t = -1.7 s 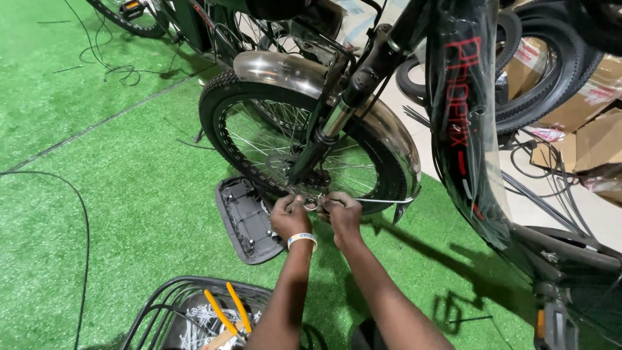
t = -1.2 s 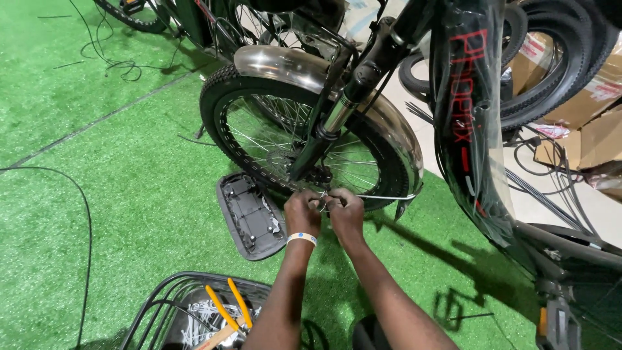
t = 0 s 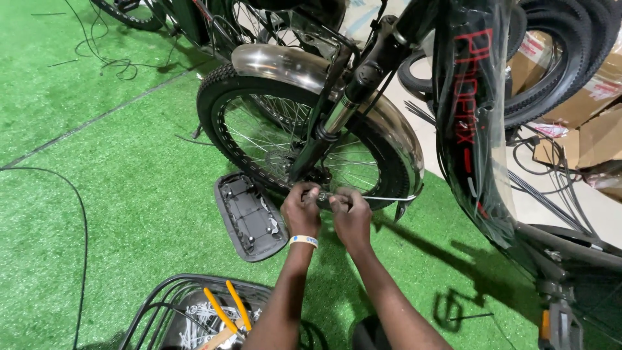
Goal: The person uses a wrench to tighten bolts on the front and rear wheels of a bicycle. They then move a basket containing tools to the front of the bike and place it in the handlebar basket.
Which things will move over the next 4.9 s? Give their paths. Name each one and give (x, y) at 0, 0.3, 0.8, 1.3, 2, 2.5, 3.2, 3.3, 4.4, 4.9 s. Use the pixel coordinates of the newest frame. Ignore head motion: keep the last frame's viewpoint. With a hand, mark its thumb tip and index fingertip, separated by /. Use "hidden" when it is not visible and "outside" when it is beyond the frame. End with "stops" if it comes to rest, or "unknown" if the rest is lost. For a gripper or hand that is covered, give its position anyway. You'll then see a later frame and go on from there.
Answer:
black wire basket of tools: (206, 329) (206, 329) (206, 329) (206, 329) (206, 329) (206, 329) (238, 325) (250, 317) (366, 296) outside
left hand: (314, 190)/(317, 187) (304, 196)/(295, 196) (308, 204)/(317, 201) (313, 200)/(316, 196) (311, 196)/(311, 194) (298, 197)/(298, 197) (254, 230)/(248, 227) (249, 240)/(240, 235) (348, 221)/(336, 222) (529, 315)/(527, 322)
right hand: (334, 200)/(339, 192) (324, 201)/(326, 194) (327, 200)/(323, 197) (327, 200)/(327, 198) (331, 200)/(334, 193) (304, 260)/(296, 259) (288, 291)/(296, 281) (303, 280)/(308, 276) (403, 275)/(410, 283) outside

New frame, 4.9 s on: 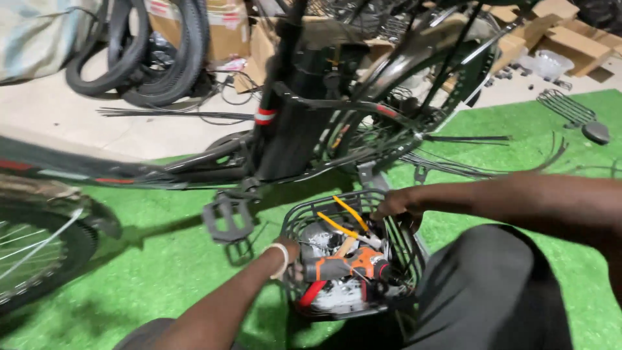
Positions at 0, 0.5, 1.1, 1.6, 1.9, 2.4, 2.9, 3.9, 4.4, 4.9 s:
black wire basket of tools: (348, 259) (319, 266) (423, 219) (426, 168) (426, 154) (425, 176) (418, 179) (399, 202) (418, 185) (422, 194)
left hand: (294, 249)/(300, 253) (275, 253)/(258, 255) (367, 200)/(360, 201) (369, 165)/(360, 172) (372, 152)/(361, 156) (374, 165)/(366, 171) (367, 170)/(361, 176) (355, 179)/(345, 190) (376, 157)/(357, 165) (404, 148)/(396, 151)
right hand: (373, 217)/(384, 224) (349, 233)/(357, 233) (459, 198)/(460, 199) (468, 149)/(462, 155) (458, 152)/(459, 148) (456, 163)/(455, 170) (444, 168)/(454, 164) (400, 211)/(387, 212) (408, 210)/(409, 209) (407, 190)/(403, 195)

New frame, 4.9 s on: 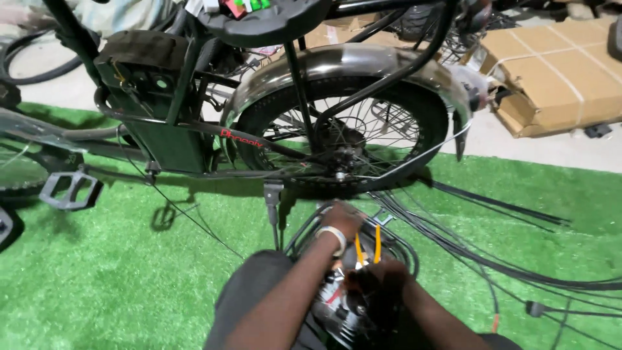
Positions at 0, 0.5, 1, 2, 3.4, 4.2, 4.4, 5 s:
small silver socket wrench: hidden (382, 217) (370, 198) (368, 180) (363, 164) (367, 155) (358, 160) (362, 170)
left hand: (363, 217)/(357, 216) (366, 215)/(372, 222) (355, 192)/(364, 206) (334, 189)/(333, 182) (307, 167)/(309, 167) (313, 167)/(318, 165) stops
right hand: (371, 261)/(367, 264) (371, 229)/(386, 208) (381, 192)/(381, 190) (365, 184)/(368, 182) (368, 171)/(370, 173) (363, 159)/(361, 158) (355, 166)/(354, 162) (358, 175)/(358, 170)

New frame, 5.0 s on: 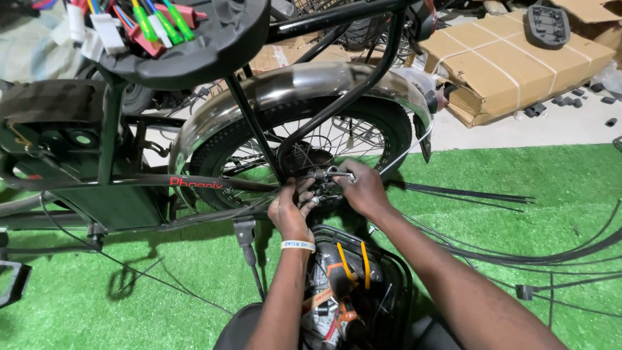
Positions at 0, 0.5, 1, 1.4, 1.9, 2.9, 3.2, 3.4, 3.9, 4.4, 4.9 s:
small silver socket wrench: (341, 175) (340, 181) (354, 190) (352, 192) (346, 200) (363, 186) (349, 185) (344, 189) (344, 192) (352, 192) (358, 186)
left hand: (292, 180)/(297, 179) (296, 176)/(300, 175) (310, 172)/(323, 176) (329, 190)/(327, 193) (323, 191)/(323, 197) (315, 190)/(315, 186) (317, 189)/(318, 186) (317, 189)/(318, 187) (326, 190)/(329, 191) stops
right hand: (338, 181)/(337, 176) (341, 187)/(339, 174) (347, 196)/(350, 192) (339, 198)/(343, 190) (340, 206)/(341, 204) (360, 193)/(363, 191) (342, 191)/(341, 184) (340, 196)/(336, 184) (346, 201)/(354, 199) (354, 200)/(360, 195) (355, 188)/(358, 189)

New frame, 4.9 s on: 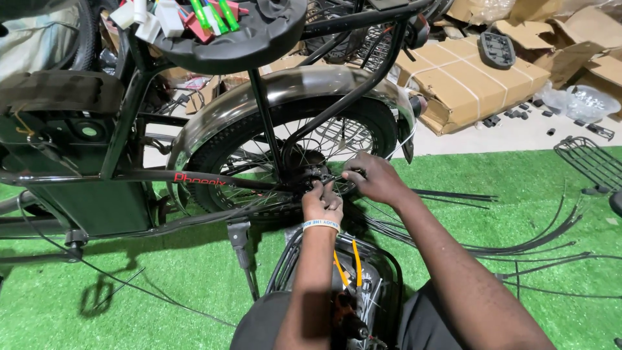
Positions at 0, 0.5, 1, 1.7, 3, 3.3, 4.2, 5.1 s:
right hand: (346, 176)/(348, 176) (346, 174)/(345, 174) (344, 178)/(345, 178) (378, 174)/(375, 165) (358, 157)/(364, 164) (370, 170)/(373, 166) (369, 162)/(353, 172) (361, 167)/(361, 166)

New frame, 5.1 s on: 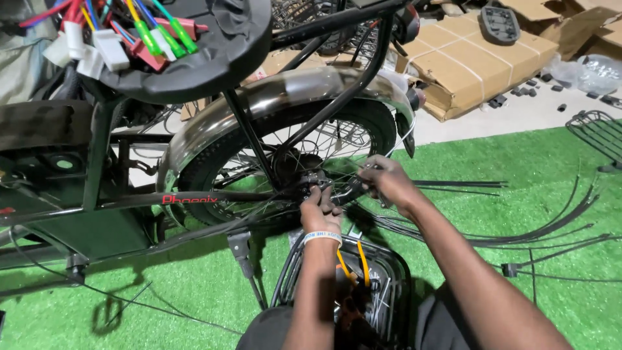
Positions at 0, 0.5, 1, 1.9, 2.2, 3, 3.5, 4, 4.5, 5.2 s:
small silver socket wrench: (358, 174) (350, 172) (351, 174) (349, 175) (347, 175) (348, 175) (346, 176) (353, 179) (369, 178) (344, 231)
left hand: (312, 187)/(318, 188) (313, 184)/(325, 186) (312, 186)/(322, 190) (313, 185)/(316, 190) (313, 186)/(316, 190) (309, 189)/(319, 189) (312, 188)/(317, 190) (314, 184)/(316, 189) (325, 181)/(325, 184) (301, 213)/(303, 217)
right hand: (360, 171)/(360, 170) (349, 172)/(353, 179) (351, 176)/(356, 183) (350, 175)/(353, 181) (349, 174)/(351, 181) (341, 178)/(351, 165) (340, 175)/(349, 164) (344, 175)/(358, 181) (351, 170)/(362, 176) (336, 243)/(347, 235)

